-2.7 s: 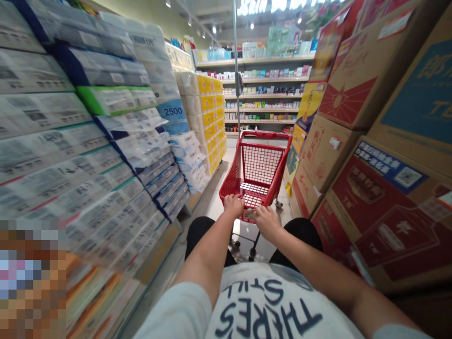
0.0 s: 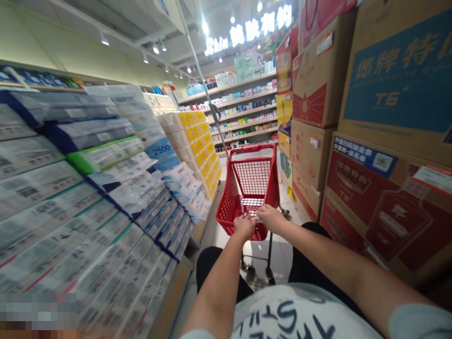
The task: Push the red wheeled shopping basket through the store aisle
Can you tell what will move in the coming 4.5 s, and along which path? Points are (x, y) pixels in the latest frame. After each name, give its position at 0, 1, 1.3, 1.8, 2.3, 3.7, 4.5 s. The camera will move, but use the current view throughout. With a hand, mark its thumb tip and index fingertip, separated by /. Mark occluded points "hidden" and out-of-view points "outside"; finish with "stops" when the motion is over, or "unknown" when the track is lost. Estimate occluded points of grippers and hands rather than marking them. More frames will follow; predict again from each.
red wheeled shopping basket: (249, 190) (247, 192) (246, 190) (249, 193) (255, 195) (264, 195) (264, 193)
small whitish cleaning cloth: (257, 218) (249, 222) (257, 207) (252, 220) (239, 226) (244, 221) (250, 217)
left hand: (254, 218)/(255, 220) (242, 220)/(243, 220) (244, 217)/(247, 218) (240, 221)/(240, 226) (233, 219)/(233, 226) (238, 225)/(237, 228) (241, 224)/(240, 228)
right hand: (260, 216)/(258, 217) (251, 220)/(249, 220) (256, 204)/(256, 203) (250, 215)/(252, 215) (246, 222)/(244, 222) (251, 225)/(242, 220) (259, 222)/(248, 215)

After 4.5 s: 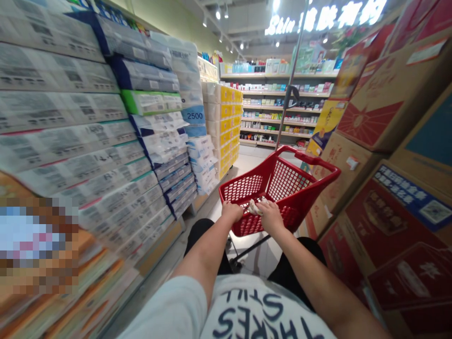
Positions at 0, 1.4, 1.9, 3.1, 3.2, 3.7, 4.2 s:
small whitish cleaning cloth: (254, 208) (260, 206) (262, 210) (241, 225) (241, 225) (242, 223) (244, 218)
right hand: (262, 216)/(253, 206) (266, 213)/(256, 207) (266, 214)/(264, 208) (248, 227)/(241, 229) (248, 227)/(241, 229) (248, 223)/(242, 224) (248, 218)/(240, 219)

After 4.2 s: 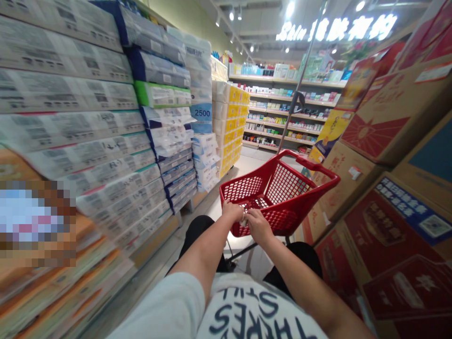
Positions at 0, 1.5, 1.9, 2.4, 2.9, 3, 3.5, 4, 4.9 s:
small whitish cleaning cloth: (244, 218) (263, 206) (263, 204) (272, 207) (262, 205) (258, 206) (258, 207) (259, 206) (271, 208)
left hand: (244, 217)/(240, 215) (256, 208)/(254, 210) (255, 207)/(250, 212) (253, 212)/(260, 204) (251, 212)/(259, 204) (251, 212)/(259, 205) (253, 212)/(258, 206) (253, 212)/(257, 208) (256, 213)/(257, 210)
right hand: (248, 218)/(241, 218) (270, 213)/(266, 209) (268, 208)/(264, 207) (275, 208)/(271, 206) (268, 208)/(264, 209) (265, 209)/(262, 210) (259, 214)/(255, 205) (267, 216)/(258, 206) (273, 213)/(266, 204)

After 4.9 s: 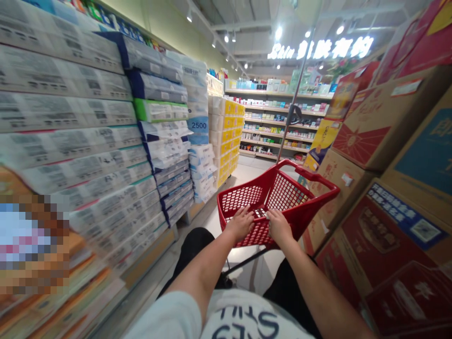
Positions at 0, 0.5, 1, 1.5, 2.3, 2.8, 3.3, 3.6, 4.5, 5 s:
small whitish cleaning cloth: (268, 217) (264, 214) (260, 213) (259, 214) (263, 226) (255, 224) (254, 230) stops
right hand: (270, 222)/(263, 213) (270, 222)/(262, 212) (269, 222)/(261, 212) (267, 227)/(260, 213) (267, 228)/(263, 212) (259, 235)/(250, 224) (263, 236)/(255, 224) (257, 235)/(250, 229) (256, 234)/(249, 233) (258, 232)/(251, 230)

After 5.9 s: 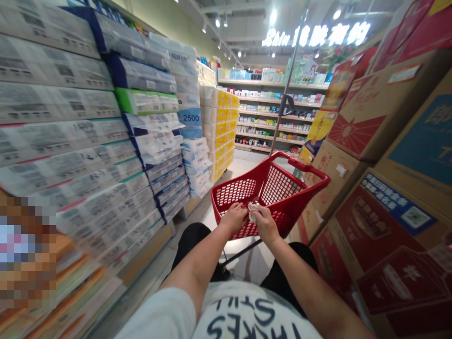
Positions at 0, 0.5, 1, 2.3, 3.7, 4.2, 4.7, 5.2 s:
small whitish cleaning cloth: (253, 211) (258, 205) (267, 203) (261, 216) (261, 211) (256, 210) (256, 206) (262, 196)
left hand: (248, 217)/(248, 214) (248, 217)/(249, 213) (241, 209)/(247, 205) (248, 215)/(249, 205) (251, 208)/(249, 211) stops
right hand: (256, 215)/(249, 210) (263, 211)/(258, 205) (270, 206)/(265, 205) (267, 206)/(261, 200) (254, 219)/(252, 205) (261, 207)/(253, 198) (257, 203)/(251, 199) (267, 200)/(264, 186)

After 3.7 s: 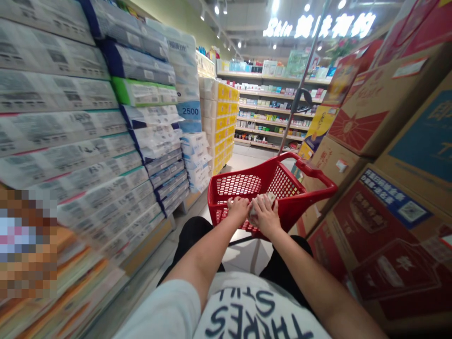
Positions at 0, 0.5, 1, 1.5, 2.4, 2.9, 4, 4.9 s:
small whitish cleaning cloth: (261, 206) (256, 205) (256, 201) (263, 192) (254, 210) (253, 210) (255, 221) (252, 212)
right hand: (254, 214)/(252, 200) (262, 202)/(254, 193) (258, 198)/(251, 194) (267, 196)/(264, 181) (258, 215)/(249, 210) (254, 216)/(248, 213) (255, 222)/(250, 218) (256, 217)/(248, 211)

